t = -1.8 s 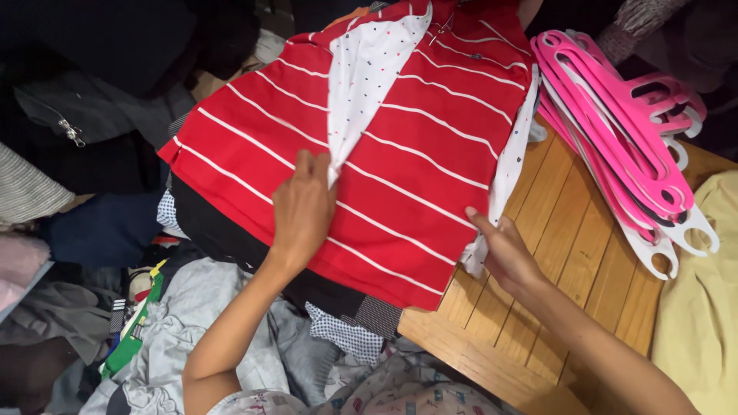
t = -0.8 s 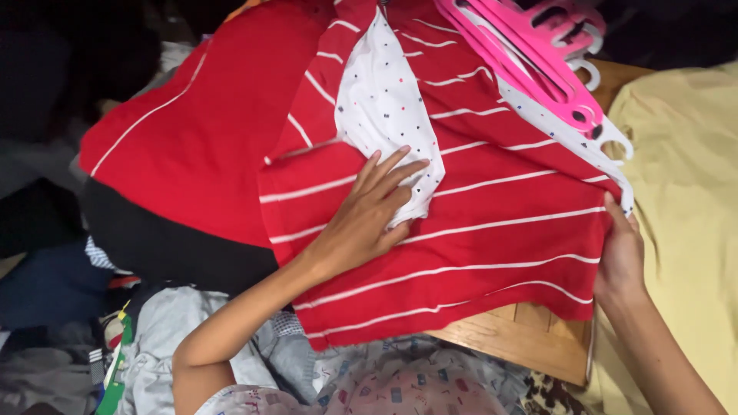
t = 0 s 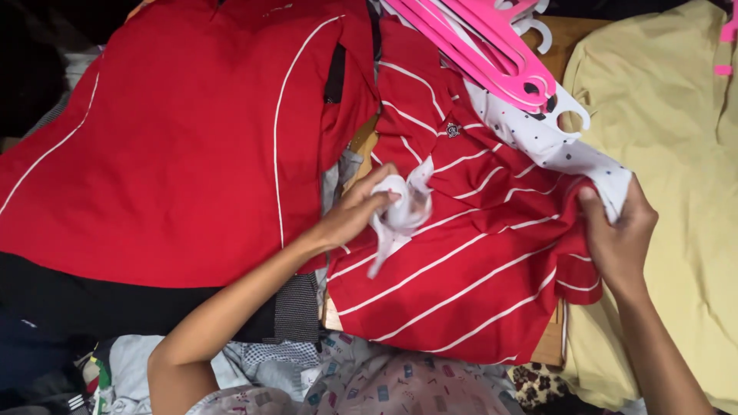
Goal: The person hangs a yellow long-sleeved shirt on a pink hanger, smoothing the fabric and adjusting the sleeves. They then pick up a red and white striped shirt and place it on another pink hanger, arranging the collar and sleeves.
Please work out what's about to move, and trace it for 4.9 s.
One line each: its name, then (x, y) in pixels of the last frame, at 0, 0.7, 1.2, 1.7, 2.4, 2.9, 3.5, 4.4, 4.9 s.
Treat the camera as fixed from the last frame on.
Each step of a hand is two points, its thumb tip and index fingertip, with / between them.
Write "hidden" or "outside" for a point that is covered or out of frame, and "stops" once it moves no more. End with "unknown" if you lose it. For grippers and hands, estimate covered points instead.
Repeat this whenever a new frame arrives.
red and white striped shirt with dotted sleeves: (467, 219) (440, 215) (426, 214) (406, 204) (383, 184) (383, 184) (383, 177) (397, 173) (423, 190)
left hand: (395, 195)/(405, 187) (375, 216)/(374, 183) (313, 139)/(319, 122) (313, 131)/(272, 100) (364, 143)/(320, 102) (432, 241)/(433, 228) (439, 234)/(437, 222) (397, 211)/(390, 183) (372, 205)/(394, 176)
right hand: (589, 188)/(596, 177) (458, 189)/(461, 142) (474, 172)/(480, 157) (493, 134)/(491, 133) (463, 177)/(462, 173) (471, 270)/(465, 245) (465, 207)/(460, 209) (491, 153)/(486, 148) (493, 209)/(532, 200)

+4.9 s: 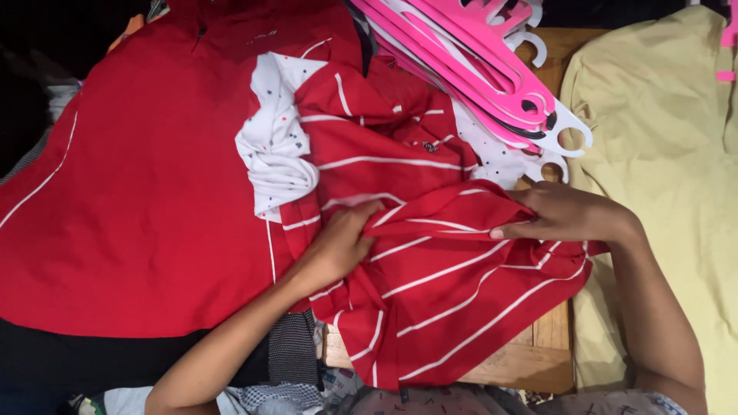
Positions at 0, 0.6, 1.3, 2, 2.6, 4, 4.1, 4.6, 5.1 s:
red and white striped shirt with dotted sleeves: (421, 219) (442, 245) (435, 242) (440, 246) (437, 248) (440, 245) stops
pink plastic hanger: (473, 48) (455, 34) (450, 18) (480, 60) (474, 235) (469, 287) (469, 286) (471, 275) (457, 283)
left hand: (368, 237)/(390, 206) (396, 260)/(389, 237) (398, 261)/(393, 234) (392, 258)/(397, 235) (411, 218)/(420, 223) (428, 310)/(401, 301) (430, 324)/(440, 326) (420, 371)/(455, 358) (394, 220)/(406, 207)
right hand: (495, 236)/(535, 225) (516, 89)/(518, 84) (492, 50)/(495, 34) (525, 94)/(528, 69) (516, 214)/(518, 187) (513, 256)/(525, 247) (516, 249)/(522, 241) (520, 246)/(532, 206) (490, 245)/(490, 218)

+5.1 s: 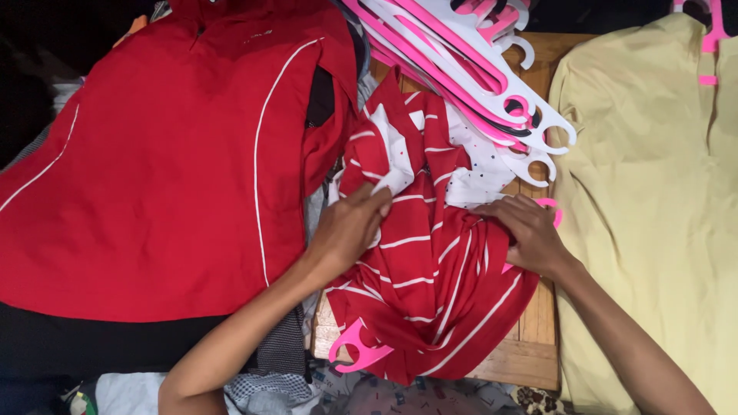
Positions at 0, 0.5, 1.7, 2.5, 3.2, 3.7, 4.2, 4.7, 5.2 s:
red and white striped shirt with dotted sleeves: (427, 236) (403, 230) (389, 218) (394, 222) (396, 227) (405, 242) (410, 251) (415, 260) (417, 266)
pink plastic hanger: (444, 277) (439, 272) (437, 272) (438, 284) (432, 278) (436, 266) (432, 273) (432, 277) (430, 260)
left hand: (383, 214)/(395, 202) (266, 144)/(157, 131) (186, 123)/(156, 103) (400, 218)/(403, 217) (414, 260)/(422, 256) (432, 287)/(440, 289) (397, 200)/(411, 187) (450, 210)/(443, 210) (489, 325)/(493, 322)
right hand: (478, 241)/(477, 213) (501, 236)/(481, 215) (475, 244)/(482, 220) (475, 251)/(478, 233) (475, 241)/(479, 228) (478, 234)/(486, 221) (478, 241)/(485, 218) (474, 246)/(486, 211) (486, 228)/(485, 209)

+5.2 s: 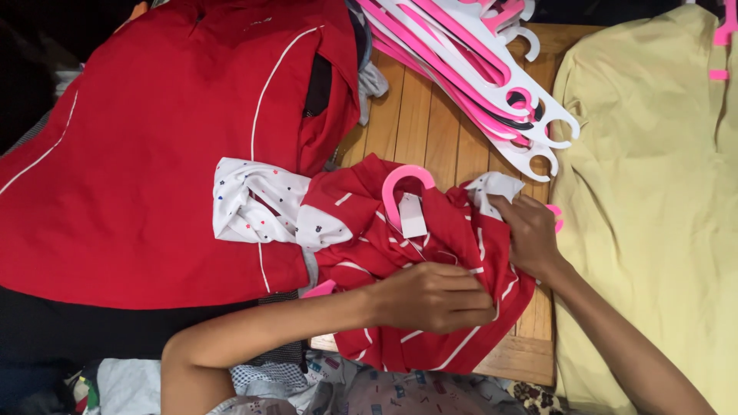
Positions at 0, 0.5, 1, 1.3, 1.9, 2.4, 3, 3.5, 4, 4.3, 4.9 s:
red and white striped shirt with dotted sleeves: (415, 259) (463, 253) (464, 251) (462, 240) (461, 235) (458, 224) (452, 219) stops
pink plastic hanger: (429, 254) (492, 235) (486, 257) (482, 246) (479, 242) (481, 238) (482, 233) (480, 230) stops
left hand: (486, 320)/(490, 317) (425, 198)/(403, 146) (339, 168)/(375, 144) (327, 162)/(360, 105) (398, 230)/(390, 244) (351, 185)/(359, 201) (393, 247)/(390, 256) (422, 305)/(406, 307) (359, 203)/(338, 214) (354, 206)/(337, 220) (394, 289)/(367, 304)
right hand: (486, 223)/(486, 204) (585, 225)/(593, 231) (552, 227)/(551, 219) (552, 226)/(550, 213) (550, 224)/(553, 200) (550, 224)/(561, 194) (554, 221)/(565, 190) (547, 221)/(571, 185) (551, 217)/(578, 182) stops

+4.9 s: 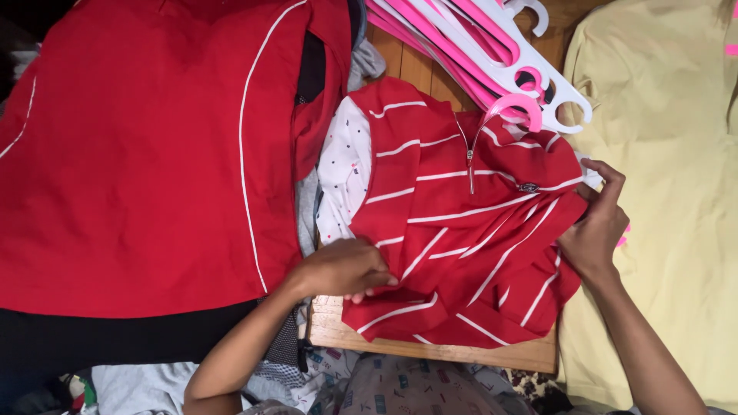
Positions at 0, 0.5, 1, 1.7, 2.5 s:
red and white striped shirt with dotted sleeves: (455, 213) (441, 213) (441, 213) (441, 224) (454, 220)
pink plastic hanger: (484, 214) (453, 210) (448, 210) (456, 203) (473, 185)
left hand: (397, 283)/(369, 300) (450, 224)/(423, 197) (437, 205)/(428, 205) (452, 262)/(442, 251) (364, 149)/(348, 143)
right hand: (557, 201)/(590, 169) (525, 191)/(554, 156) (519, 196)/(551, 160) (530, 191)/(568, 154) (577, 185)/(597, 155)

